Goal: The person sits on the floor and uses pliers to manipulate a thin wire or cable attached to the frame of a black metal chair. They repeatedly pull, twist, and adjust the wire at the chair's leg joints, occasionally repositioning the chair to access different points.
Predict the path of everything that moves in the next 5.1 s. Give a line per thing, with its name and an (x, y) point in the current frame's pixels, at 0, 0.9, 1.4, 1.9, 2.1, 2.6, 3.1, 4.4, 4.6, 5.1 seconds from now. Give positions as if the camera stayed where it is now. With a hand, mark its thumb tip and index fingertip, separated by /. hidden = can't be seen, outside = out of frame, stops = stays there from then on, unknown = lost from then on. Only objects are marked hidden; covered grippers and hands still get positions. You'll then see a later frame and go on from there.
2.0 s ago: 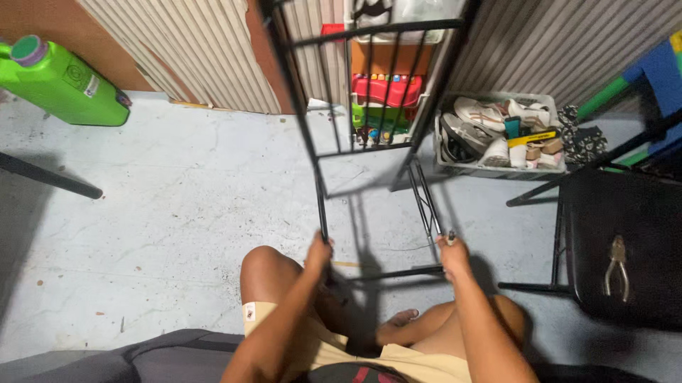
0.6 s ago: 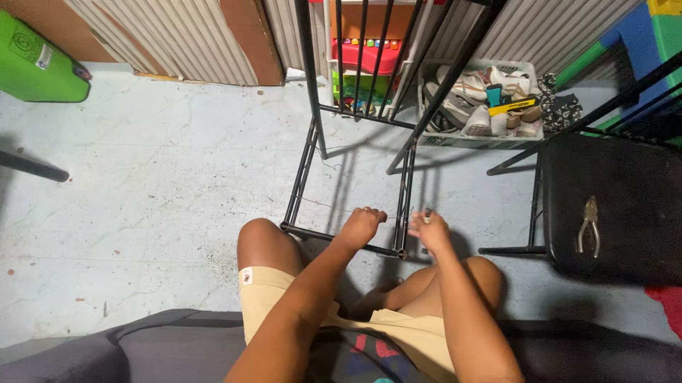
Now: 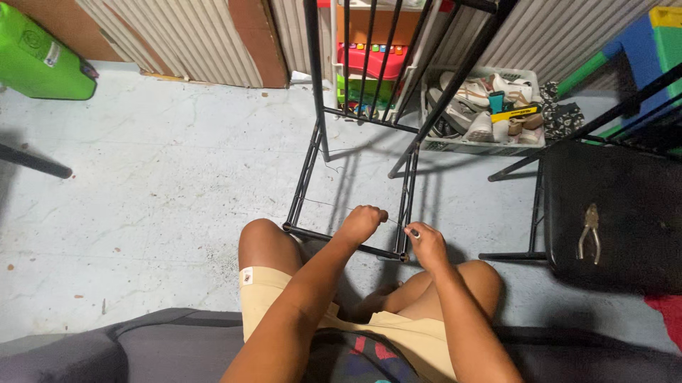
black and white screwdriver: (416, 234) (427, 222) (428, 234) (428, 233) (429, 234) (422, 241) (420, 243) (585, 223) (622, 221) (613, 223)
thin wire: (343, 207) (345, 214) (354, 213) (356, 213) (357, 214) (357, 215) (357, 213) (359, 209) (361, 210) (368, 212)
left hand: (379, 219)/(384, 219) (383, 218)/(386, 219) (406, 238)/(395, 240) (416, 239)/(403, 241) (417, 239)/(404, 241) (418, 238)/(404, 238) (410, 231)/(410, 224) (407, 232)/(410, 220) (408, 232)/(413, 219) (413, 234)/(419, 221)
right hand: (408, 231)/(410, 227) (413, 223)/(418, 223) (418, 223)/(415, 227) (419, 222)/(419, 230) (420, 225)/(420, 233) (416, 224)/(414, 228) (412, 224)/(410, 226) (571, 232)/(597, 215) (611, 232)/(629, 215) (577, 226)/(592, 232)

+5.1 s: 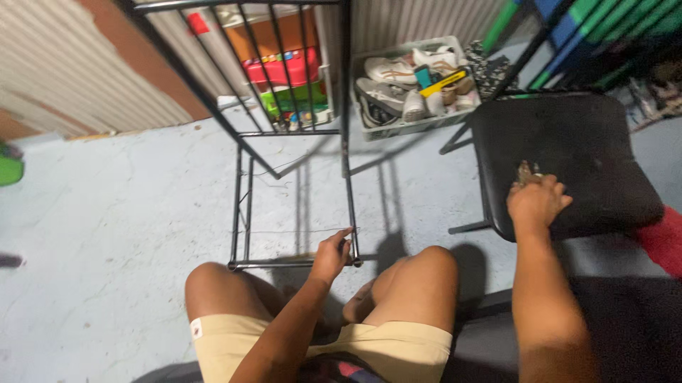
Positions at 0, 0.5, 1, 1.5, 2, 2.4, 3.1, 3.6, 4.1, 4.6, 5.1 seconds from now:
metal pliers: (524, 181) (510, 175) (388, 219) (371, 252) (365, 247) (364, 247) (365, 240) (369, 242) (369, 245) (378, 229) (377, 236)
black and white screwdriver: (540, 180) (529, 185) (516, 191) stops
thin wire: (298, 231) (297, 230) (298, 232) (297, 230) (297, 230) (300, 231) (306, 229) (305, 228) (306, 226) (308, 224) (337, 223)
left hand: (350, 241)/(352, 226) (348, 242)/(350, 227) (345, 245)/(347, 229) (344, 243)/(346, 227) (343, 245)/(346, 228) (324, 253)/(322, 227) (313, 251)/(309, 226) (311, 252)/(306, 221) (312, 254)/(307, 223) (266, 227)/(261, 214) (202, 131)/(168, 116)
right hand: (515, 188)/(532, 189) (511, 166)/(530, 171) (395, 211)/(391, 209) (375, 251)/(373, 251) (367, 244)/(367, 247) (372, 258)/(375, 237) (384, 250)/(385, 238) (382, 261)/(375, 243) (379, 262)/(372, 239) (394, 227)/(391, 210) (381, 250)/(375, 238)

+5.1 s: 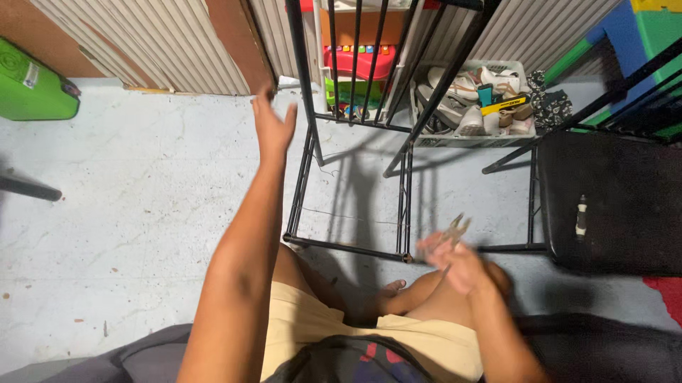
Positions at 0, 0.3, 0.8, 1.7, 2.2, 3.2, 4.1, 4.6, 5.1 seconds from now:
black metal chair frame without seat: (362, 123) (362, 121) (341, 126) (317, 164) (316, 163) (323, 152) (314, 155) (314, 155) (355, 123)
metal pliers: (450, 236) (398, 272) (445, 229) (415, 207) (411, 200) (413, 185) (429, 179) (429, 185) (432, 224)
thin wire: (350, 217) (350, 217) (350, 217) (350, 217) (350, 217) (389, 217) (392, 215) (389, 214) hidden
left hand: (293, 106)/(267, 84) (310, 32)/(279, 7) (252, 56)/(237, 43) (233, 150)/(220, 154) (231, 153)/(218, 157) (233, 146)/(220, 150) (235, 156)/(219, 158) (225, 145)/(214, 152) (289, 22)/(270, 7)
right hand: (438, 252)/(432, 239) (392, 285)/(388, 267) (433, 238)/(437, 227) (414, 213)/(410, 207) (405, 204)/(405, 202) (412, 185)/(407, 192) (422, 176)/(429, 185) (422, 179)/(428, 192) (429, 224)/(429, 231)

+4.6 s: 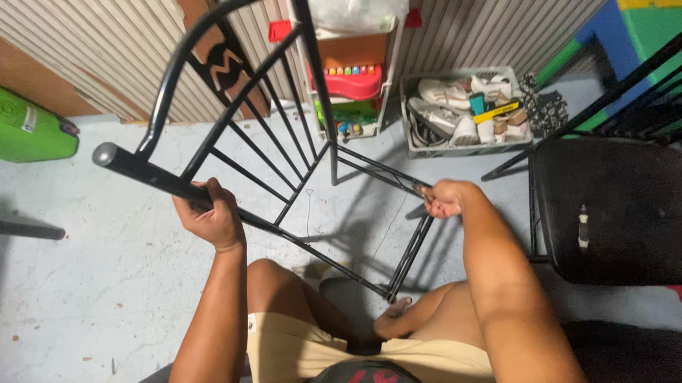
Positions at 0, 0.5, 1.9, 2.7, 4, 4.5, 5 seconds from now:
black metal chair frame without seat: (303, 183) (343, 145) stops
metal pliers: (427, 196) (433, 236) (412, 258) (416, 260) (425, 245) (429, 260) (435, 251)
thin wire: (388, 230) hidden (358, 243) stops
left hand: (214, 180)/(203, 188) (269, 54)/(250, 41) (316, 249)/(294, 235) stops
right hand: (420, 190)/(427, 203) (430, 236)/(431, 243) (398, 264)/(402, 267) (418, 269)/(417, 271) (429, 257)/(436, 256) (423, 269)/(433, 275) (435, 240)/(428, 258)

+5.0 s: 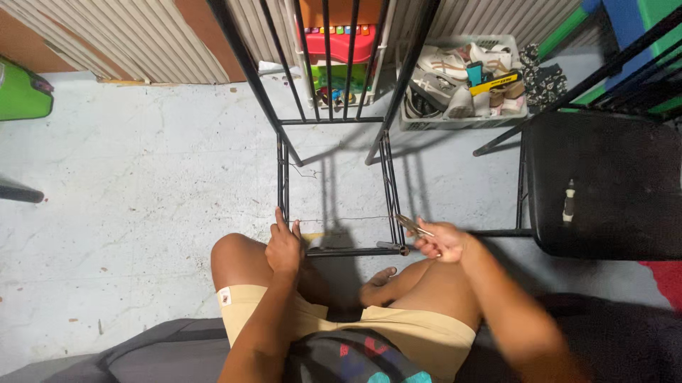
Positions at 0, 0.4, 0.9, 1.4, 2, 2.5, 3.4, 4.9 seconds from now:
black metal chair frame without seat: (330, 121) (333, 120) (332, 121) (331, 120) (334, 118) (325, 119) (289, 168) (297, 162)
metal pliers: (420, 231) (407, 223) (380, 212) (366, 196) (386, 265) (409, 231) (432, 180) (387, 172)
thin wire: (341, 219) (341, 218) (323, 220) (334, 218) (334, 218) hidden hidden hidden
left hand: (298, 222)/(276, 209) (300, 222)/(277, 207) (300, 223)/(277, 208) (299, 222)/(276, 206) (263, 118)/(228, 103) (234, 40)/(225, 31) (204, 178)/(190, 186) (206, 179)/(195, 187)
right hand: (421, 219)/(412, 237) (401, 210)/(405, 210) (364, 203)/(360, 197) (375, 194)/(363, 188) (387, 258)/(382, 260) (410, 226)/(403, 228) (429, 173)/(423, 176) (384, 174)/(382, 167)

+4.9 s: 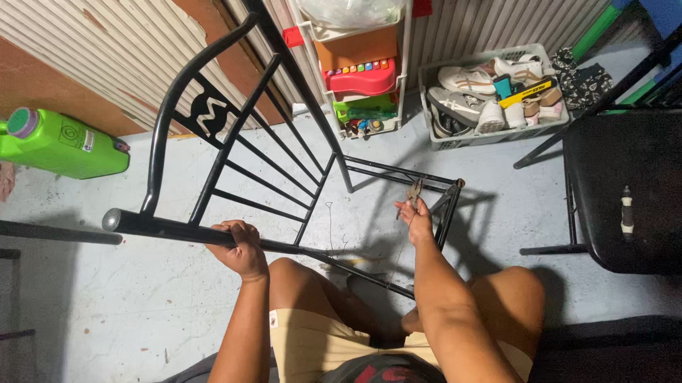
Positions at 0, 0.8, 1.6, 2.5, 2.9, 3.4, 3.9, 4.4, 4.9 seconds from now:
black metal chair frame without seat: (315, 199) (312, 202) (299, 209) (299, 215) (300, 219) (301, 219) (304, 216) (304, 214) (302, 209)
metal pliers: (411, 198) (416, 194) (427, 189) (445, 210) (419, 216) (419, 212) (427, 209) (433, 192) (428, 199)
right hand: (408, 200)/(406, 193) (409, 194)/(416, 199) (431, 200)/(435, 199) (441, 214)/(437, 220) (415, 215)/(408, 225) (413, 206)/(409, 217) (418, 206)/(417, 220) (438, 204)/(439, 203) (428, 186)/(434, 181)

